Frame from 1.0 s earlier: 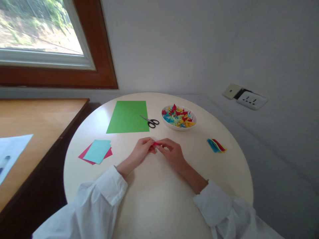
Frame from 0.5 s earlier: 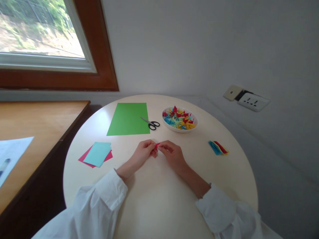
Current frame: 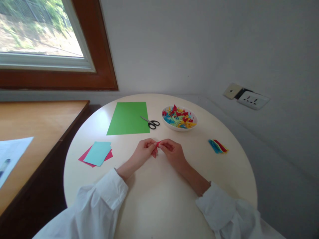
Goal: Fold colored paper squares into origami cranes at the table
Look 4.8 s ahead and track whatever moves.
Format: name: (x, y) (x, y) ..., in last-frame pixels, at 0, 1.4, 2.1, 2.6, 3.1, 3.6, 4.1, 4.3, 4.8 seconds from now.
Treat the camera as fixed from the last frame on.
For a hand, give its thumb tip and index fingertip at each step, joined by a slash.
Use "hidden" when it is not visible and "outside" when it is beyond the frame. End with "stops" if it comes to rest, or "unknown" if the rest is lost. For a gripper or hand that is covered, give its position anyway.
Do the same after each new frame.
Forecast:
left hand: (158, 145)/(158, 148) (160, 141)/(159, 148) (158, 144)/(157, 148) (158, 145)/(158, 149) (159, 144)/(158, 148) (161, 144)/(158, 148) (163, 147)/(161, 152) (162, 147)/(160, 154) (163, 148)/(161, 155)
right hand: (159, 145)/(158, 146) (159, 145)/(159, 146) (158, 145)/(157, 146) (159, 145)/(158, 146) (159, 144)/(160, 144) (159, 144)/(164, 140) (159, 143)/(163, 151) (160, 143)/(164, 150) (160, 142)/(165, 153)

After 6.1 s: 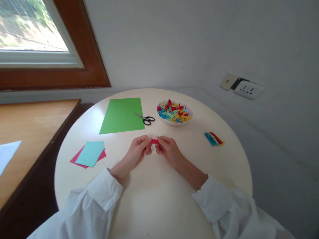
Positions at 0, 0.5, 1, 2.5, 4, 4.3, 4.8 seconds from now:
left hand: (153, 138)/(147, 147) (152, 137)/(149, 146) (158, 141)/(156, 141) (156, 140)/(155, 138) stops
right hand: (156, 137)/(158, 147) (156, 137)/(157, 147) (156, 137)/(154, 147) (155, 142)/(154, 141) (157, 141)/(153, 140) (157, 142)/(152, 141) (157, 142)/(155, 142)

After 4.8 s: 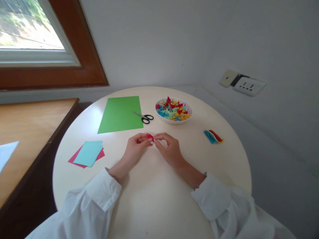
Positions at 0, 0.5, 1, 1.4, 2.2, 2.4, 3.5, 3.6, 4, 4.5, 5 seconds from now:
right hand: (155, 140)/(154, 140) (152, 142)/(152, 140) (154, 139)/(155, 140) (154, 139)/(155, 140) (153, 140)/(155, 139) (154, 140)/(156, 138) (149, 144)/(153, 140) (149, 145)/(152, 140) (149, 146)/(154, 139) (149, 144)/(152, 142) (150, 143)/(151, 149)

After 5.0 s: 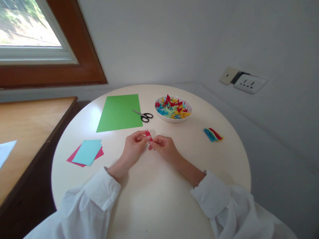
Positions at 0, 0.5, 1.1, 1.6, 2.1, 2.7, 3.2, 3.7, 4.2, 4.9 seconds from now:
red folded origami paper: (149, 137) (149, 140) (151, 140) (151, 139) (152, 138) (151, 139) (151, 140) (150, 140) (151, 140) (153, 143)
right hand: (149, 142)/(151, 147) (152, 142)/(150, 140) (153, 141)/(151, 139) (154, 140)/(151, 139) (154, 139)/(152, 138) (153, 139)/(152, 138) (153, 140)/(152, 140) (153, 140)/(152, 140) (153, 140)/(153, 141) (152, 137)/(154, 133)

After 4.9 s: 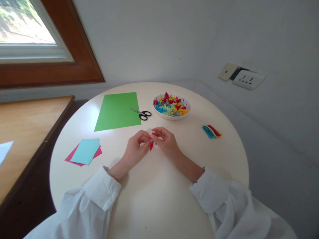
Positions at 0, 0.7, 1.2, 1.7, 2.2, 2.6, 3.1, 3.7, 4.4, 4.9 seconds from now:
red folded origami paper: (152, 141) (152, 139) (151, 141) (149, 137) (149, 136) (148, 137) (149, 136) (154, 135) (150, 135) (151, 135)
left hand: (153, 140)/(151, 139) (156, 141)/(150, 139) (156, 140)/(150, 141) (153, 136)/(150, 135) (151, 137)/(151, 135) (151, 137)/(149, 135) (149, 135)/(148, 135) (152, 137)/(149, 139) (149, 136)/(149, 137) (152, 137)/(151, 137)
right hand: (150, 135)/(152, 131) (152, 136)/(154, 135) (151, 136)/(153, 135) (154, 134)/(152, 132) (149, 141)/(148, 139) (149, 141)/(148, 142) (150, 139)/(151, 140) (152, 136)/(155, 136) (150, 138)/(151, 135) (151, 137)/(151, 137)

